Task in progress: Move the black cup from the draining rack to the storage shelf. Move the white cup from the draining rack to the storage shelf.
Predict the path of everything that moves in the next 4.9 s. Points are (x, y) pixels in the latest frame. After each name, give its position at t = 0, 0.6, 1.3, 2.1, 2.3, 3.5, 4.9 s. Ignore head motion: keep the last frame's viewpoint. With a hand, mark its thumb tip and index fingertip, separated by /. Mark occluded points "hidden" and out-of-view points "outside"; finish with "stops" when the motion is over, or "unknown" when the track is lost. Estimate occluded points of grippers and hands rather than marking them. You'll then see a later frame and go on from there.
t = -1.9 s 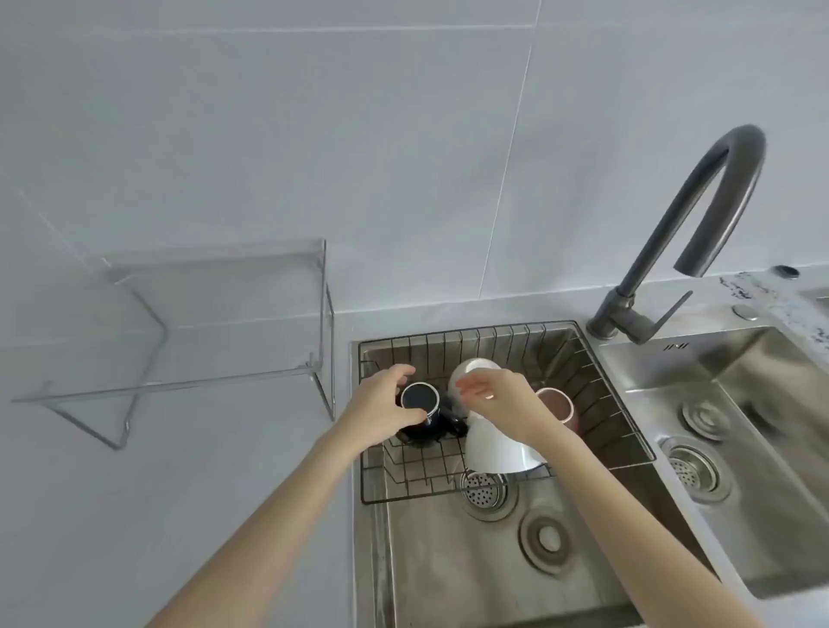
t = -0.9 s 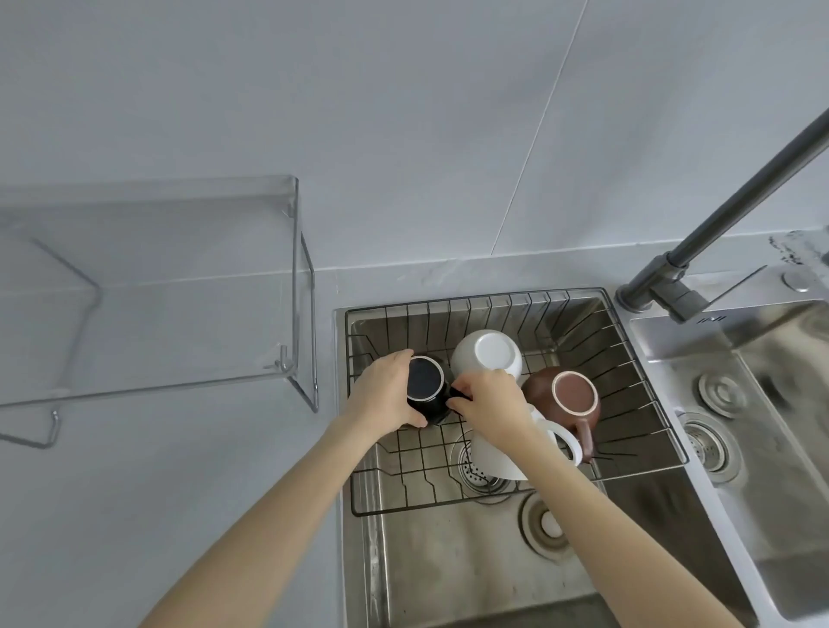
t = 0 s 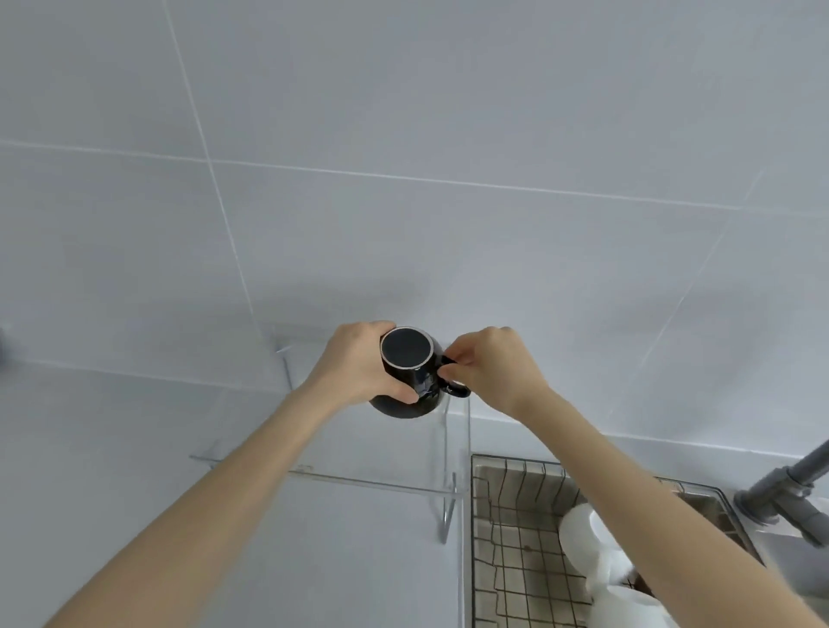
black cup: (408, 372) (300, 355) (295, 357) (289, 352) stops
large white cup: outside outside outside outside outside (521, 452) (262, 415)
left hand: (418, 402)/(401, 358) (297, 371)/(304, 329) (294, 369)/(297, 335) (552, 485)/(545, 437) (626, 611)/(603, 564) (528, 507)/(502, 445) (251, 464)/(248, 399)
right hand: (448, 366)/(449, 369) (327, 345)/(332, 349) (323, 345)/(324, 344) (604, 461)/(593, 448) (693, 581)/(680, 576) (576, 463)/(576, 463) (285, 433)/(292, 420)

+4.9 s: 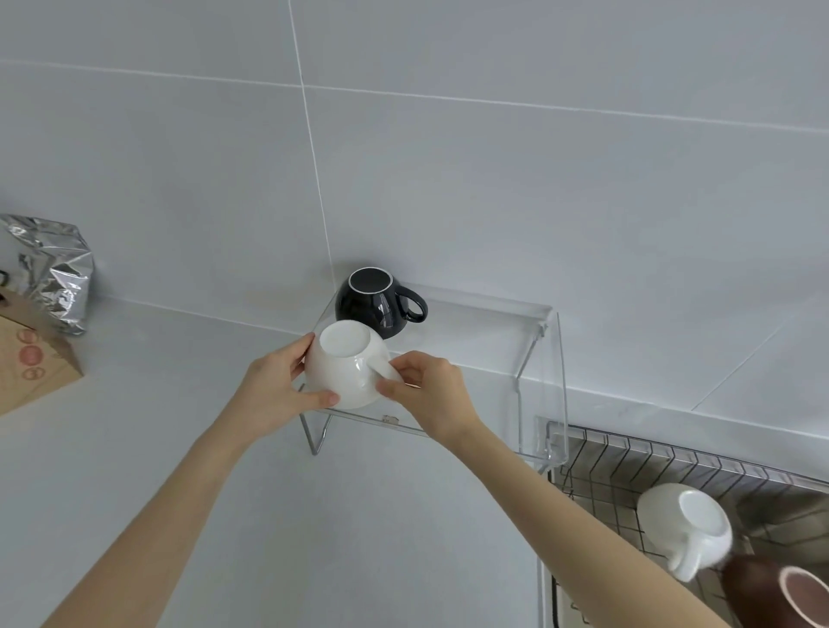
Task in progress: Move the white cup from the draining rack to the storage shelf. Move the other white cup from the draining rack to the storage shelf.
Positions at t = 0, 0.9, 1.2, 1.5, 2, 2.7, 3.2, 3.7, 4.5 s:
small white cup: (684, 524) (684, 524) (690, 523) (676, 524) (683, 512) (529, 299) (494, 323) stops
left hand: (345, 411)/(339, 347) (743, 601)/(708, 555) (704, 554)/(686, 514) (675, 543)/(654, 485) (707, 542)/(661, 463) (555, 325)/(507, 311) (510, 342)/(478, 334) (510, 344)/(479, 336) outside/(775, 540)
right hand: (378, 384)/(382, 371) (804, 574)/(785, 551) (716, 527)/(735, 501) (705, 512)/(719, 507) (734, 512)/(720, 491) (578, 270)/(561, 288) (521, 296)/(507, 312) (532, 301)/(515, 315) outside

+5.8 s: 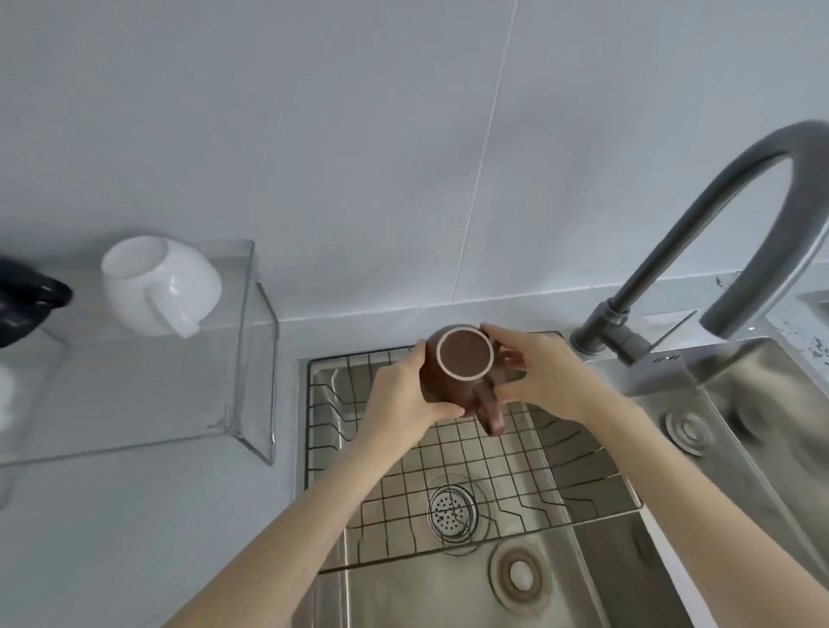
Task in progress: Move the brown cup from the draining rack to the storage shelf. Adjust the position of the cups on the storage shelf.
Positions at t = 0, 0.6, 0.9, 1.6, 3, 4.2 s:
brown cup: (461, 369) (92, 369) (86, 376) (60, 394) stops
left hand: (468, 414)/(438, 340) (114, 429)/(81, 345) (107, 426)/(69, 376) outside/(17, 300) (55, 244)/(82, 238) (110, 273)/(102, 248)
right hand: (490, 395)/(475, 325) (151, 391)/(115, 321) (148, 393)/(130, 328) (146, 389)/(139, 379) (155, 307)/(176, 288) (216, 266)/(217, 254)

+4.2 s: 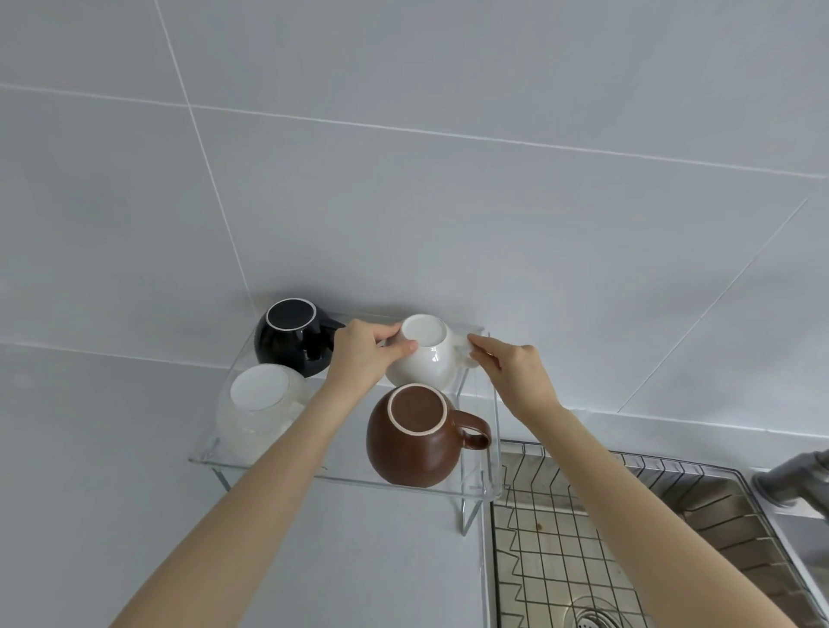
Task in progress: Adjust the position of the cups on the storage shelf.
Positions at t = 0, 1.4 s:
left hand: (414, 341)/(401, 318) (249, 440)/(266, 384)
right hand: (478, 348)/(473, 338) (312, 414)/(310, 392)

